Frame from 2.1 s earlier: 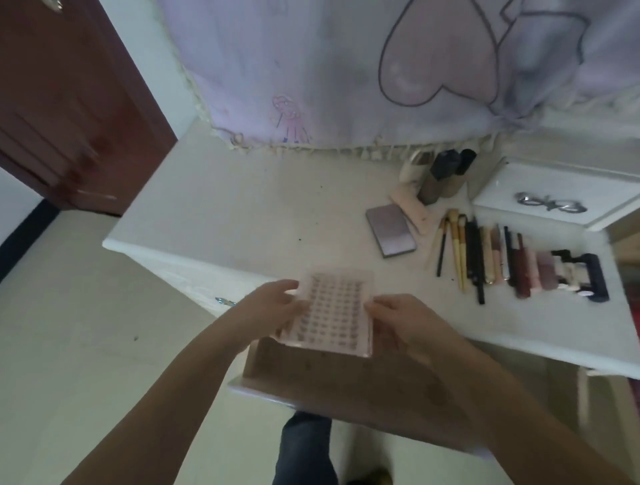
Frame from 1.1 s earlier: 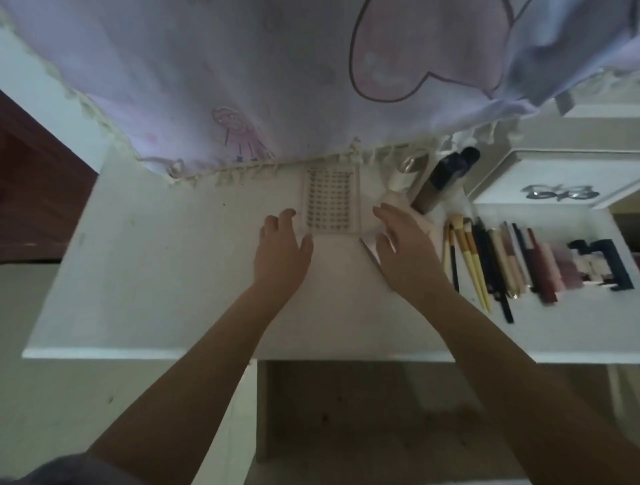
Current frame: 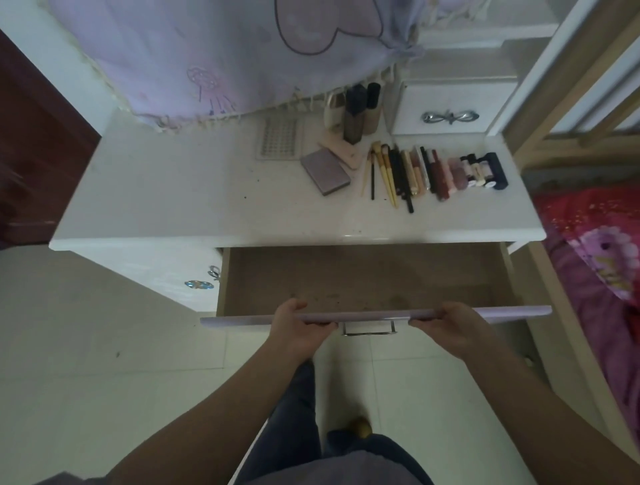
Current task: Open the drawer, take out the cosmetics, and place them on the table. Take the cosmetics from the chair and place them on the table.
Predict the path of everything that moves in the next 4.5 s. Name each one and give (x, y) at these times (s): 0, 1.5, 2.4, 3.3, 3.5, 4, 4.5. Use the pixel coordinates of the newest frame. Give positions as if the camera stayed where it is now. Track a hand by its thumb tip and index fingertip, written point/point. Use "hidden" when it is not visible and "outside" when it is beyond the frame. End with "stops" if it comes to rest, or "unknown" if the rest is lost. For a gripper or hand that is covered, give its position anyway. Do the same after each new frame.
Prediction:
wide lilac-fronted vanity drawer: (372, 290) (365, 269) (365, 269) hidden hidden hidden hidden
left hand: (313, 303)/(324, 313) (336, 222)/(321, 185) (461, 468)/(518, 439) unknown
right hand: (433, 323)/(425, 320) (378, 222)/(390, 198) outside unknown

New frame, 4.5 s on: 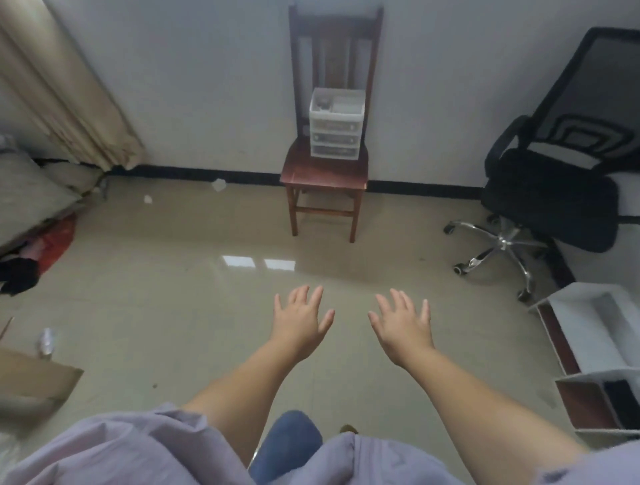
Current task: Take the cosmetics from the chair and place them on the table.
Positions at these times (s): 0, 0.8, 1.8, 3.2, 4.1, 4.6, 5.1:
small round white-rimmed makeup pot: hidden (325, 75) (324, 91) (227, 170) outside hidden hidden
square pink blush compact: hidden (324, 65) (320, 83) (229, 170) outside hidden hidden
left hand: (330, 308)/(318, 283) (324, 125)/(318, 116) (328, 114)/(322, 110) (231, 194)/(211, 196) outside unknown
right hand: (372, 310)/(379, 292) (361, 131)/(366, 128) (320, 105)/(322, 104) (234, 179)/(220, 180) outside unknown

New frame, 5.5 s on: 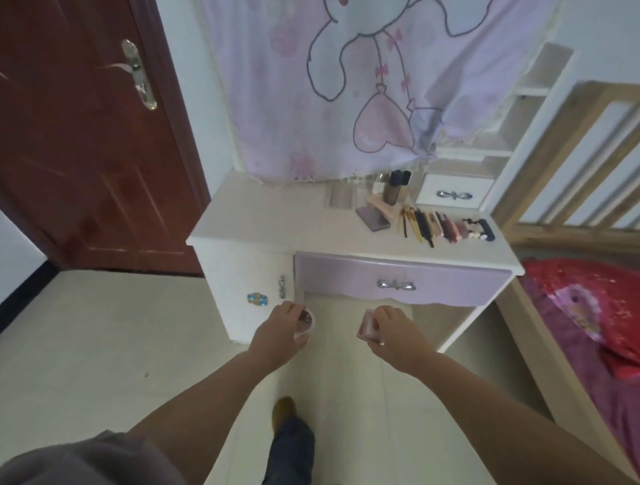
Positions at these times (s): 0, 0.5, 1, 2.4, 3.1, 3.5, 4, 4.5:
small round white-rimmed makeup pot: (305, 321) (321, 214) (330, 210) (327, 210) (327, 210) hidden hidden hidden
square pink blush compact: (369, 326) (351, 228) (346, 223) (344, 215) (344, 215) hidden hidden hidden
left hand: (308, 330)/(305, 306) (324, 226)/(323, 215) (330, 223)/(330, 212) (334, 188)/(332, 190) (387, 302)/(407, 301) outside unknown
right hand: (366, 336)/(373, 315) (350, 235)/(357, 226) (344, 224)/(345, 218) (364, 198)/(368, 199) (387, 342)/(413, 350) outside unknown

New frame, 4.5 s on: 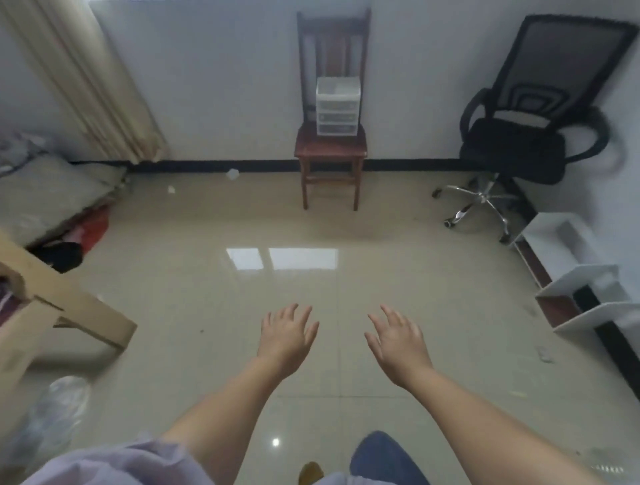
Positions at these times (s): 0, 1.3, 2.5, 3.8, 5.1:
rounded pink makeup case: hidden hidden hidden (333, 113) (316, 97)
clear square eyeshadow compact: hidden hidden hidden (342, 110) (329, 93)
left hand: (313, 320)/(307, 304) (318, 99)/(316, 98) (322, 100)/(326, 92) (332, 114)/(333, 110) (318, 98)/(313, 94)
right hand: (369, 330)/(371, 311) (351, 113)/(356, 113) (337, 113)/(339, 112) (341, 110)/(343, 109) (330, 94)/(328, 91)

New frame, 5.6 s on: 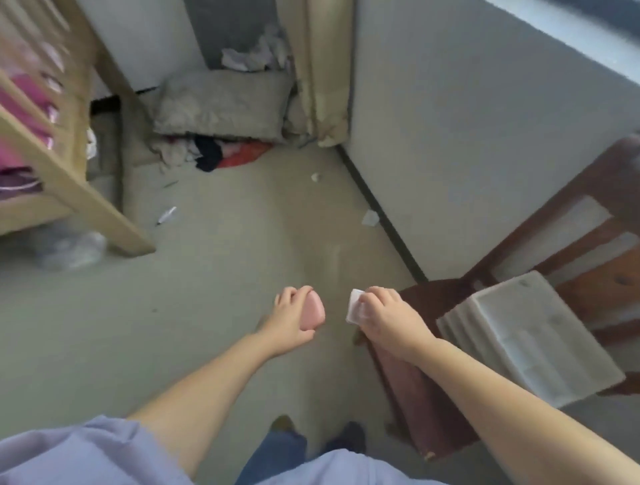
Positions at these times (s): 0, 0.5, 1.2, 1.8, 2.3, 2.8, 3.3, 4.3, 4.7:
rounded pink makeup case: (312, 310) outside outside outside hidden hidden hidden hidden hidden
clear square eyeshadow compact: (358, 307) outside outside outside hidden hidden hidden hidden hidden
left hand: (313, 328)/(309, 288) outside outside outside outside unknown
right hand: (364, 317)/(361, 296) (55, 457)/(39, 428) outside outside outside outside unknown

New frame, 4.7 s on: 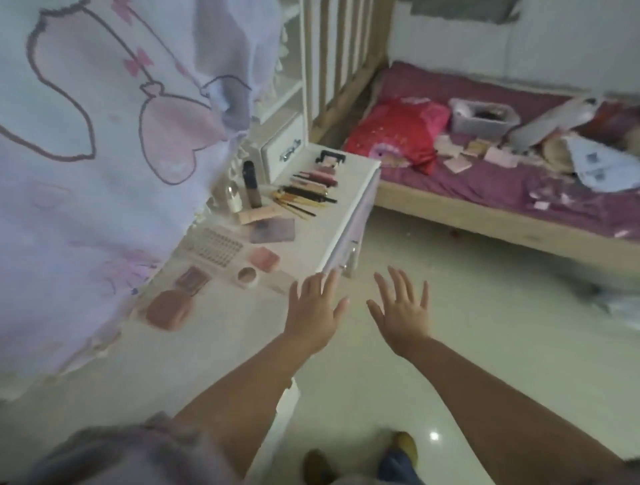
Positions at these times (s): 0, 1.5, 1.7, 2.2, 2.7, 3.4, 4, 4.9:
left hand: (345, 294)/(333, 265) outside outside unknown
right hand: (371, 299)/(377, 273) outside unknown

